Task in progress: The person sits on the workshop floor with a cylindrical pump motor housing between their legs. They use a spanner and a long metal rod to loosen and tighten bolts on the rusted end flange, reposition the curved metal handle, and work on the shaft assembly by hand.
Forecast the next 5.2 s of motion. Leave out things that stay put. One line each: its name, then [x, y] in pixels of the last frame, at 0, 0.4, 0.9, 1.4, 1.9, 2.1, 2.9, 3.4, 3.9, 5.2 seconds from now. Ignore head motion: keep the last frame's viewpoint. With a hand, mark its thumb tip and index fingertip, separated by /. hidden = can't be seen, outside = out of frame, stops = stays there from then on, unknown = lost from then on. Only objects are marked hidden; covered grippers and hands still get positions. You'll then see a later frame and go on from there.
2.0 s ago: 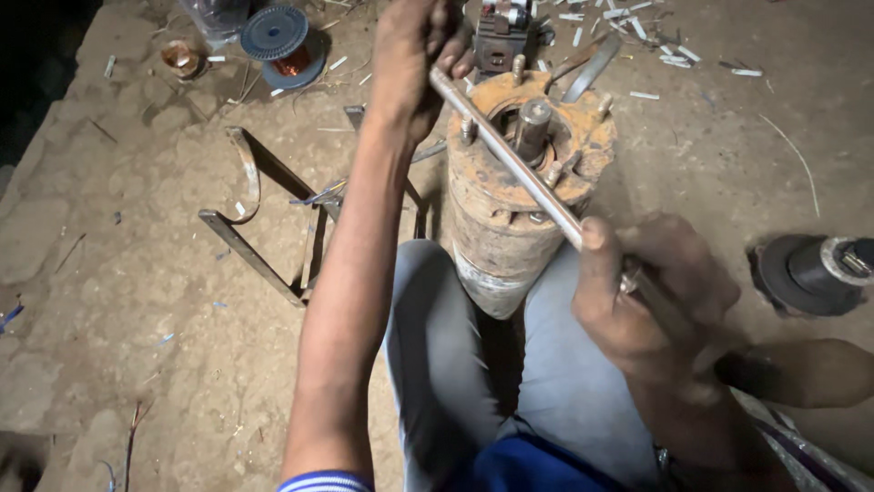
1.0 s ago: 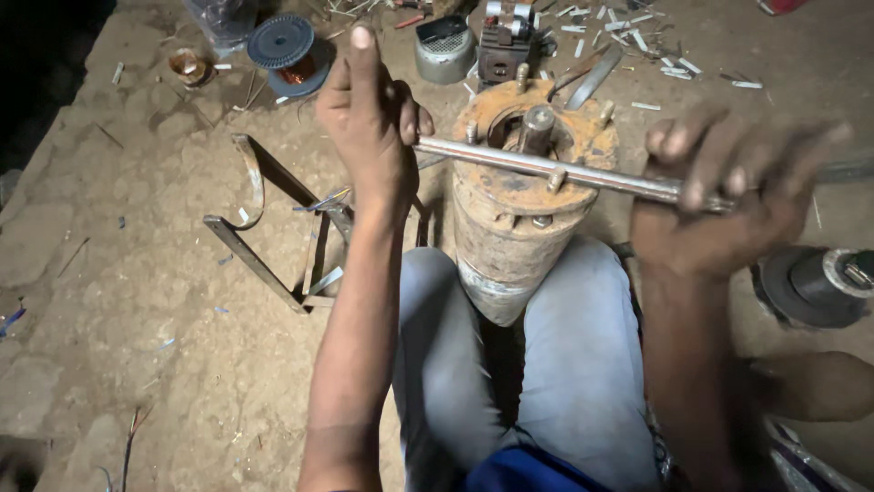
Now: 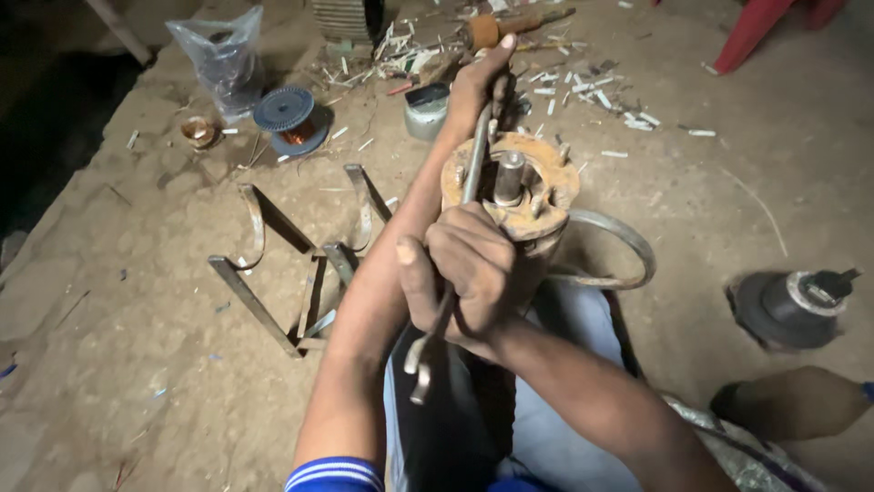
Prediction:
long steel rod: [477, 161] [461, 163] [515, 156] [453, 156] [453, 175] [436, 187] [444, 183] [438, 188] [429, 170] [450, 265]
steel spanner: [440, 321] [484, 338] hidden hidden hidden hidden [589, 322] [535, 320] [497, 319] [618, 374]
rusty pump motor housing: [516, 219] [504, 209] [499, 243] [499, 243] [499, 243] [499, 243] [499, 243] [505, 235] [481, 230] [504, 263]
left hand: [508, 37]/[492, 90] [473, 39]/[460, 92] [445, 206]/[406, 200] [403, 199]/[356, 205] [320, 194]/[342, 242] [273, 223]/[295, 279] [312, 316]/[304, 291] [281, 228]/[290, 274] [353, 212]/[335, 239] [417, 300]/[438, 365]
right hand: [410, 240]/[436, 274] [438, 232]/[447, 264] outside/[666, 54] [537, 27]/[545, 53] [709, 117]/[692, 147] [676, 302]/[667, 316] [596, 329]/[618, 366] [440, 347]/[484, 336] [438, 342]/[484, 375] [616, 351]/[621, 410]

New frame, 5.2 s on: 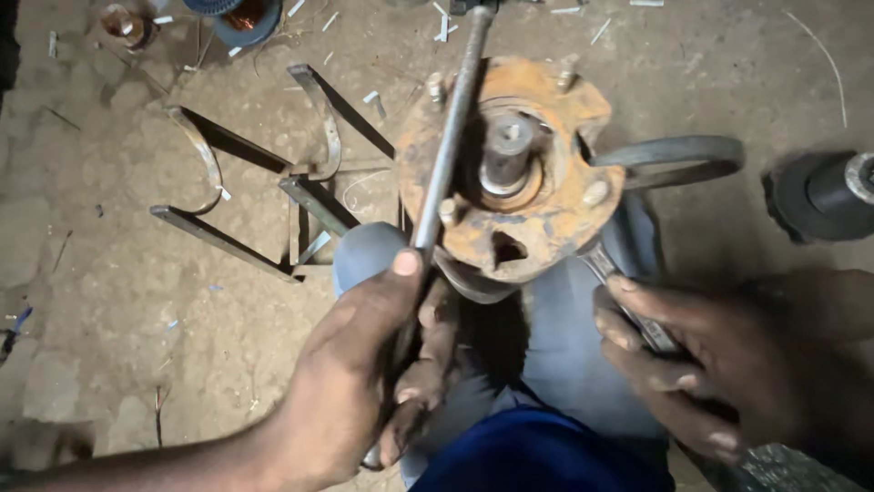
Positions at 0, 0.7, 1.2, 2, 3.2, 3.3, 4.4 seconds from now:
long steel rod: [432, 212] [406, 212] [429, 224] [454, 220] [433, 225] [435, 222] [428, 208]
steel spanner: [635, 312] [605, 276] [631, 291] [640, 331] [643, 252] [646, 255] [633, 248]
rusty pump motor housing: [503, 191] [487, 184] [506, 184] [525, 180] [504, 187] [507, 190] [505, 171]
left hand: [394, 261]/[426, 333] [429, 289]/[391, 354] [455, 333]/[442, 361] [488, 328]/[481, 359] [458, 330]/[410, 350] [462, 337]/[409, 353] [466, 309]/[407, 339]
right hand: [635, 286]/[635, 349] [569, 300]/[618, 335] [620, 381]/[650, 355] [622, 373]/[634, 386] [653, 313]/[660, 290] [674, 308]/[666, 303] [638, 305]/[675, 298]

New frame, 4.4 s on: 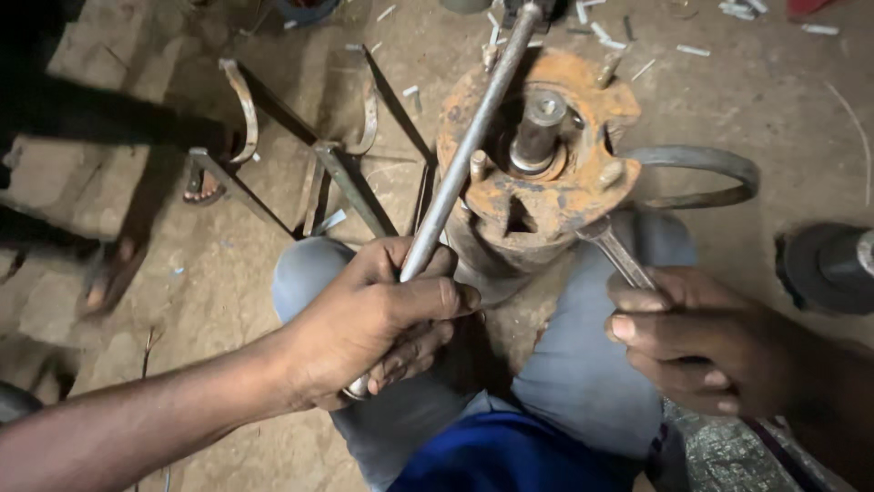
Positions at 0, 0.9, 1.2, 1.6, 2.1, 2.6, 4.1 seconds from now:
long steel rod: [448, 194] outside outside outside outside [338, 55] [408, 80]
steel spanner: [634, 276] outside [693, 211] [626, 193] [715, 145] [635, 53] hidden
rusty pump motor housing: [526, 178] [524, 179] [524, 179] [531, 181] [558, 186] [551, 204] [546, 180]
left hand: [465, 296]/[404, 312] outside outside outside/[597, 34] [589, 3]/[589, 33] [437, 113]/[456, 158] [451, 83]/[471, 111]
right hand: [628, 331]/[665, 331] [860, 120]/[819, 167] [635, 193]/[653, 191] [544, 195]/[604, 156] [612, 182]/[662, 140] [554, 101]/[579, 54] [716, 63]/[715, 59]

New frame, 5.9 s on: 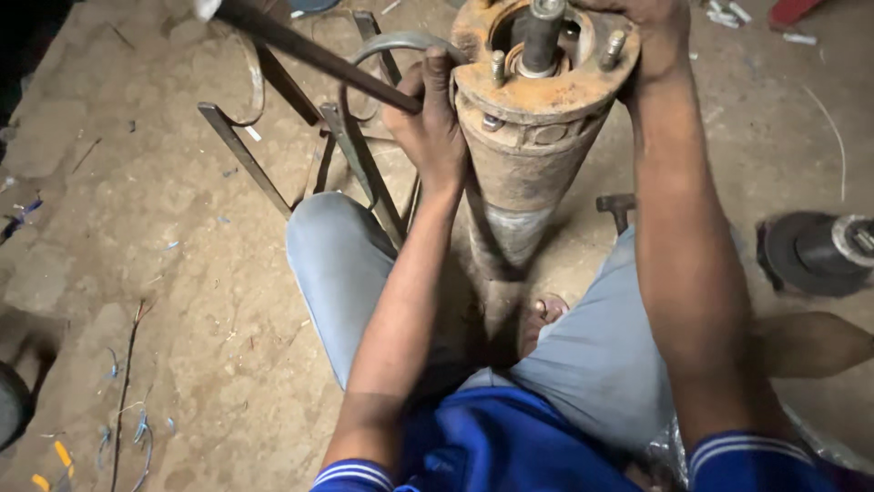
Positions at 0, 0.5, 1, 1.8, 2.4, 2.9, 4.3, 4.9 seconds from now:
long steel rod: [314, 55] [382, 39] [463, 51] [464, 93] [469, 123] [473, 126] [472, 116] [480, 115]
steel spanner: hidden outside outside [694, 183] [659, 187] [672, 212] [723, 219] [677, 197]
rusty pump motor housing: [530, 137] [532, 128] [527, 117] [527, 107] [529, 135] [538, 116] [532, 127] [544, 126]
left hand: [436, 56]/[446, 65] [419, 86]/[402, 94] [407, 125]/[375, 112] [475, 243]/[445, 94] [388, 275]/[412, 309] [463, 341]/[430, 348] [466, 391]/[433, 352] [493, 355]/[450, 354]
right hand: outside [600, 2]/outside [613, 17]/outside [738, 181]/[702, 173] [657, 184]/[677, 224] [647, 266]/[656, 274] [710, 221]/[683, 219] [676, 208]/[709, 234]

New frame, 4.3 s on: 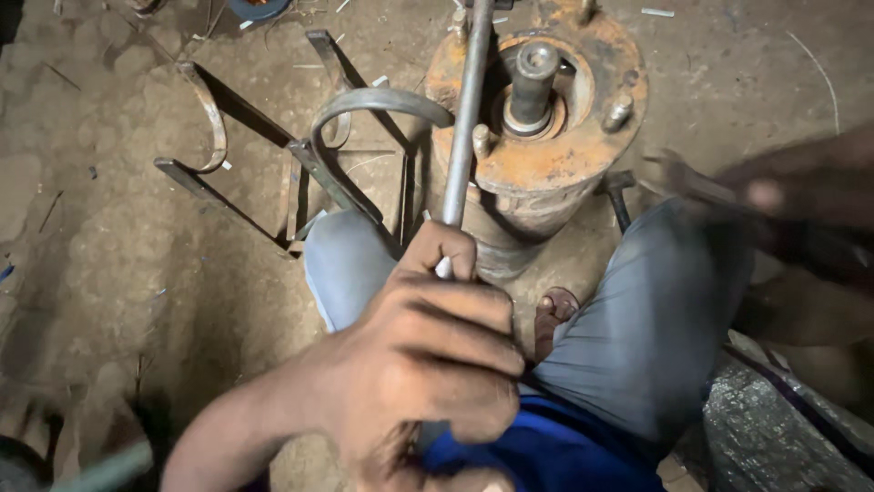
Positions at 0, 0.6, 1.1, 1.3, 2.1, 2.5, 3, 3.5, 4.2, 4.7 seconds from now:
long steel rod: [462, 157] [469, 155] [467, 160] [469, 152] [471, 176] [479, 173] [491, 157] [381, 276] hidden hidden
steel spanner: [731, 200] [680, 184] [676, 190] [690, 185] [691, 232] [690, 244] [835, 152] [758, 167] [670, 109] outside
rusty pump motor housing: [526, 150] [537, 144] [535, 149] [534, 147] [546, 166] [551, 159] [565, 134] [547, 155] [537, 176] [538, 112]
left hand: [503, 480]/[457, 424] [527, 438]/[476, 427] [443, 398]/[413, 402] [484, 384]/[415, 386] [493, 391]/[478, 397] [511, 351]/[474, 383] [473, 418]/[481, 373] outside/[221, 475] [483, 72]/[454, 43] [474, 47]/[442, 45]
right hand: [717, 204]/[687, 202] [681, 197]/[718, 218] [683, 195]/[676, 218] [716, 218]/[678, 225] [718, 295]/[731, 263] [703, 310]/[710, 268] [779, 227]/[767, 207] [661, 170]/[706, 154] [584, 147]/[600, 68] outside

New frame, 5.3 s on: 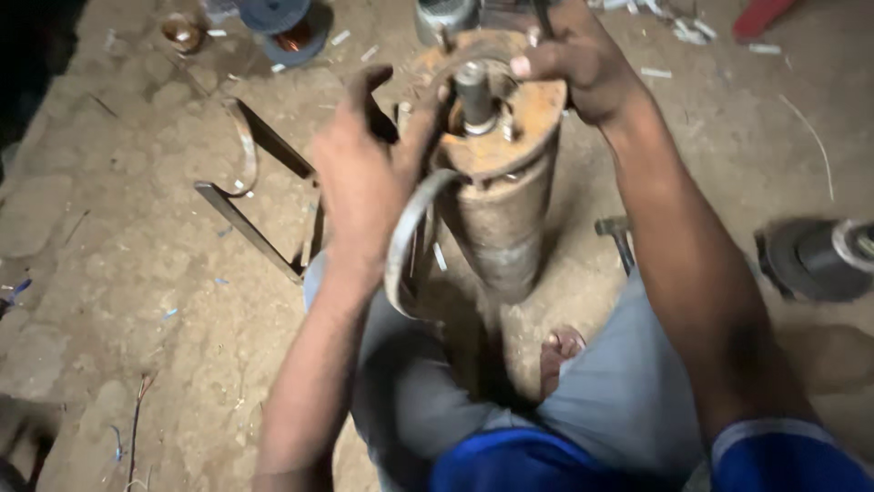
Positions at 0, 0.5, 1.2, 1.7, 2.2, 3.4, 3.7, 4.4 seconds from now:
long steel rod: hidden hidden hidden hidden hidden [407, 203] [290, 250] [460, 186]
steel spanner: [544, 19] hidden hidden hidden hidden hidden [679, 323] [586, 373]
rusty pump motor housing: [494, 167] [620, 168] [630, 187] [523, 209] [559, 182] [542, 202] [550, 209] [550, 209]
right hand: [536, 71]/[499, 40] [719, 95]/[688, 77] [680, 155]/[677, 124] [667, 165]/[665, 133] [655, 124]/[652, 93] [625, 382]/[588, 360] [670, 330]/[626, 323] [575, 373]/[562, 343]

